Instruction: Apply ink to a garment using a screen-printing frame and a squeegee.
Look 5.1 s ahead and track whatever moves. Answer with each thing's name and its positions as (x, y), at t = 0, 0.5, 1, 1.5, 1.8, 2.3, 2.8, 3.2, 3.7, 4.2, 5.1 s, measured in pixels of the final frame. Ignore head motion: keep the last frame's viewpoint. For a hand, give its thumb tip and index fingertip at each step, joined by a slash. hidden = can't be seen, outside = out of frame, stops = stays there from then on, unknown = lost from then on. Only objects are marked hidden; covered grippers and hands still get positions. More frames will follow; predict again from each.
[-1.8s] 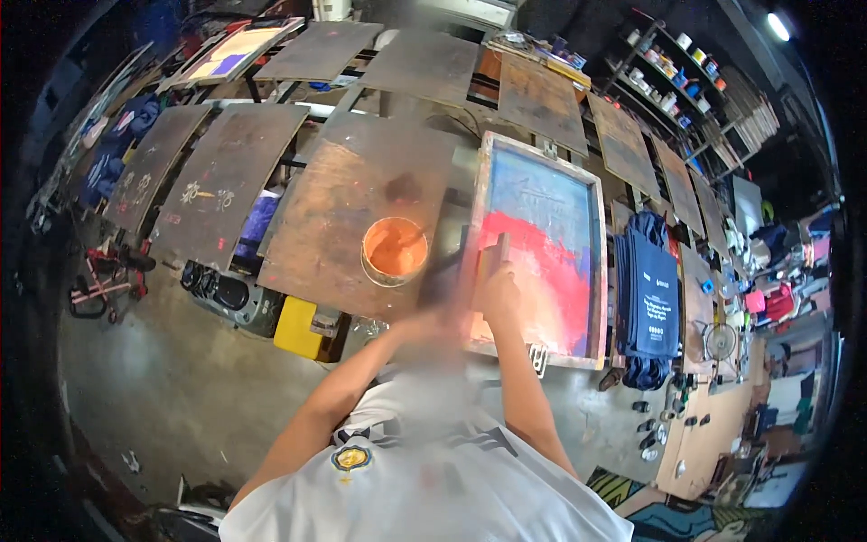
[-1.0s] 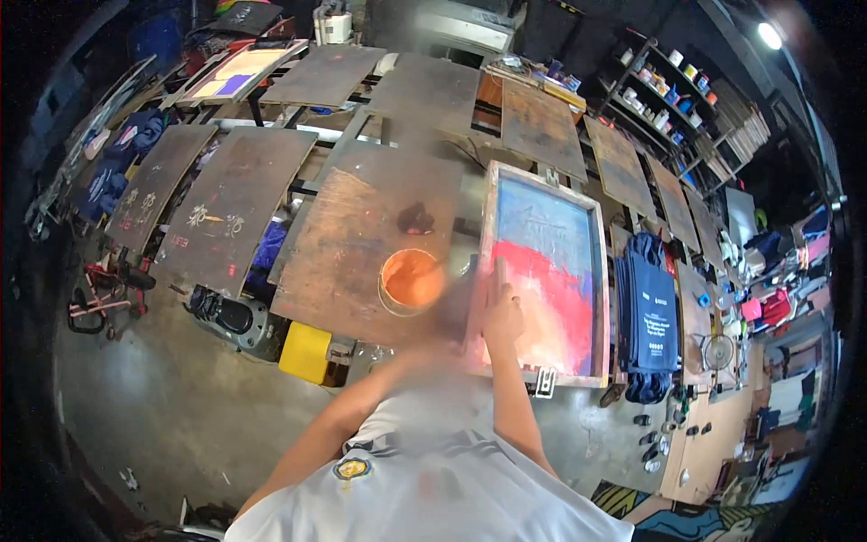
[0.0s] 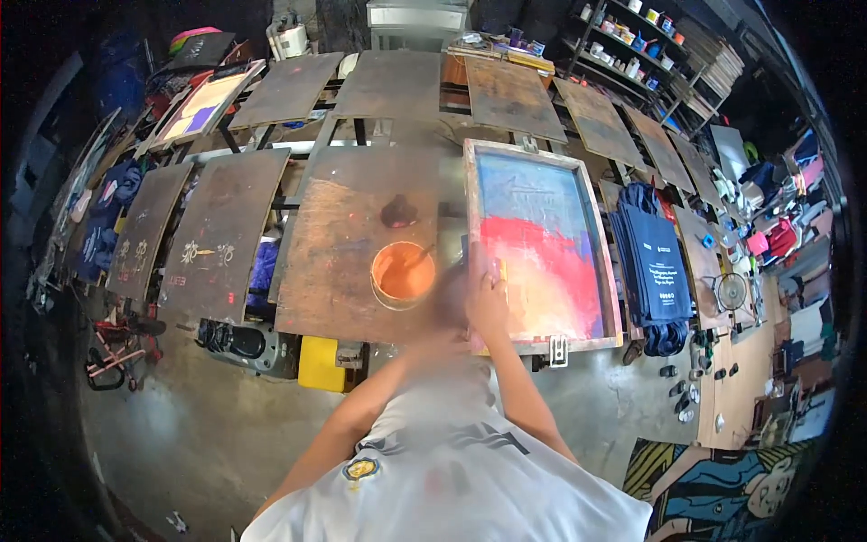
left hand: (473, 350)/(472, 345) (488, 345)/(489, 342) (462, 343)/(462, 338) (433, 337)/(432, 339) (446, 334)/(447, 338) (444, 332)/(444, 335) (449, 331)/(448, 334) (448, 331)/(448, 334) (443, 332)/(447, 334) (445, 333)/(447, 335) (462, 343)/(462, 347)
right hand: (469, 301)/(491, 277) (521, 325)/(524, 313) (570, 312)/(574, 302) (599, 327)/(617, 304) (596, 326)/(609, 300) (599, 328)/(612, 297) stops

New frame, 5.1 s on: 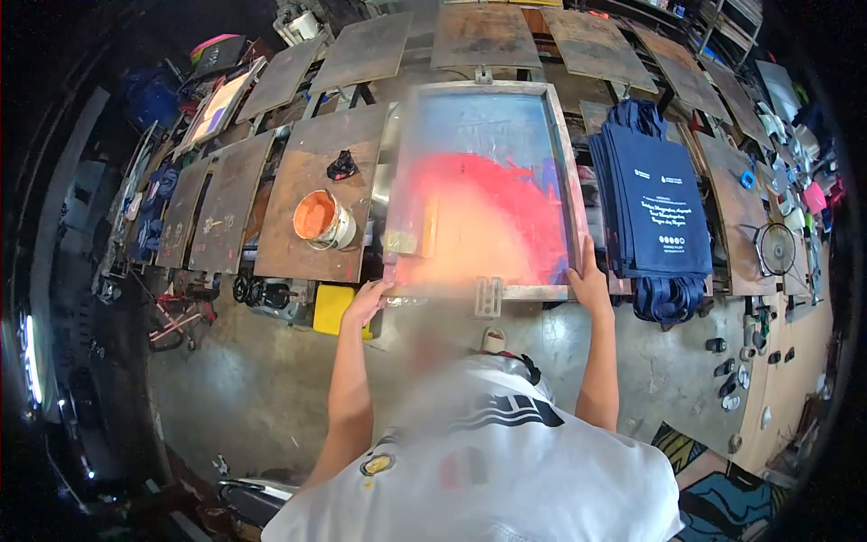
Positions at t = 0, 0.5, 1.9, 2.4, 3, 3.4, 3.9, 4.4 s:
wooden screen-printing frame: (484, 187) (483, 187) (482, 160) (394, 138) (208, 304) (190, 361) (166, 357) (155, 352)
left hand: (391, 282)/(394, 287) (383, 259)/(395, 258) (372, 249)/(386, 262) (294, 272)/(317, 278) (220, 400)/(242, 398) (227, 444)/(247, 440) (198, 438)/(215, 434) (189, 424)/(204, 422)
right hand: (571, 273)/(590, 236) (570, 263)/(581, 270) (573, 252)/(587, 256) (539, 222)/(557, 216) (330, 308)/(350, 294) (271, 342)/(285, 329) (223, 326)/(233, 317) (195, 317)/(202, 307)

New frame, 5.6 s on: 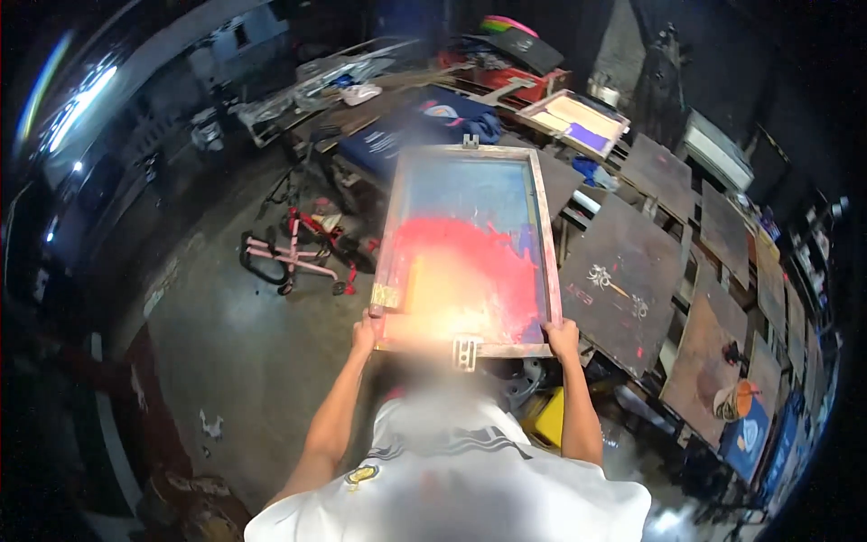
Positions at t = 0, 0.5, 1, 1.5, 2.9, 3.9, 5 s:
wooden screen-printing frame: (465, 249) (537, 239) (565, 238) (558, 242) (549, 243) (552, 230) (552, 230)
left hand: (369, 307)/(377, 325) (427, 244)/(427, 266) (462, 222)/(459, 241) (461, 226)/(462, 242) (453, 287)/(460, 272) (476, 459)/(495, 459) (619, 537)/(609, 538)
right hand: (546, 326)/(552, 326) (575, 333)/(581, 340) (587, 323)/(596, 335) (585, 321)/(591, 335) (565, 331)/(586, 333) (516, 439)/(518, 435) outside

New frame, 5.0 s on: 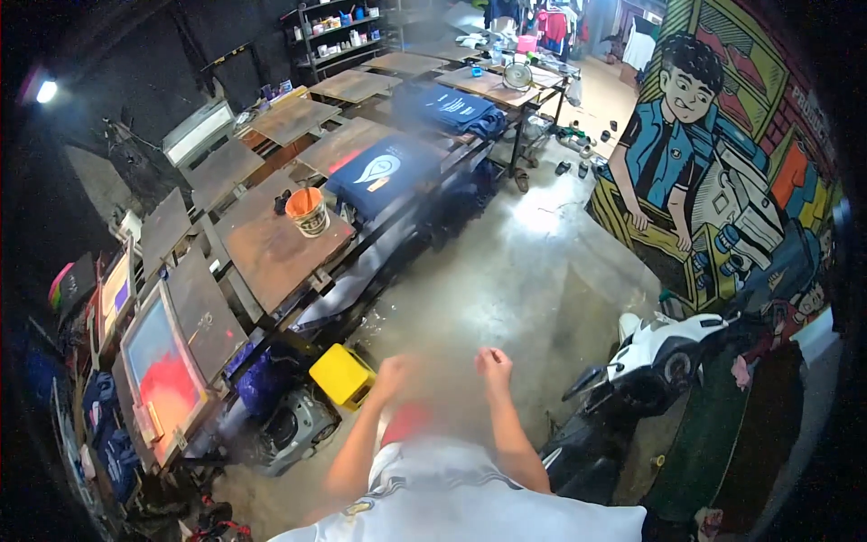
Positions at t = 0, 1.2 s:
left hand: (411, 361)/(415, 370) (369, 239)/(378, 241)
right hand: (485, 347)/(482, 352) (471, 170)/(470, 175)

